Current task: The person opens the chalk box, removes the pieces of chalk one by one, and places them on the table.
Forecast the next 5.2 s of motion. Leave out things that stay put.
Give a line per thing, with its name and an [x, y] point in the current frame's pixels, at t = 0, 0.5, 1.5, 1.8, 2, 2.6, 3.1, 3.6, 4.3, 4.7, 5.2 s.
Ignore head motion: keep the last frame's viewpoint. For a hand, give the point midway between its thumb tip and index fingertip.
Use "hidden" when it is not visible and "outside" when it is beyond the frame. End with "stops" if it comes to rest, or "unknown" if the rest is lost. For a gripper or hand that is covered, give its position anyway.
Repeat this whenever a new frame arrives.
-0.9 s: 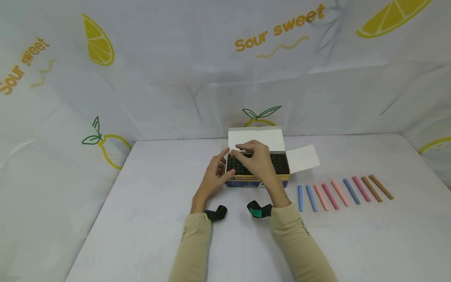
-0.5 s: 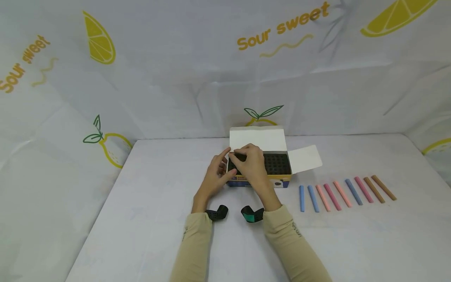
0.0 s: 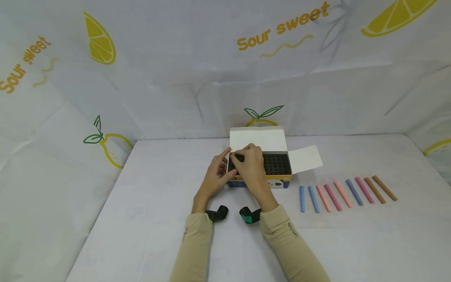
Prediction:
brown chalk stick: hidden [232, 155] [232, 148] [234, 146] [238, 146] [257, 149] [278, 153] [308, 155] [349, 159] [388, 174] [406, 190]
right hand: [238, 156] [237, 154] [237, 144] [238, 142] [241, 142] [260, 146] [283, 151] [315, 149] [357, 154] [393, 167] [413, 180]

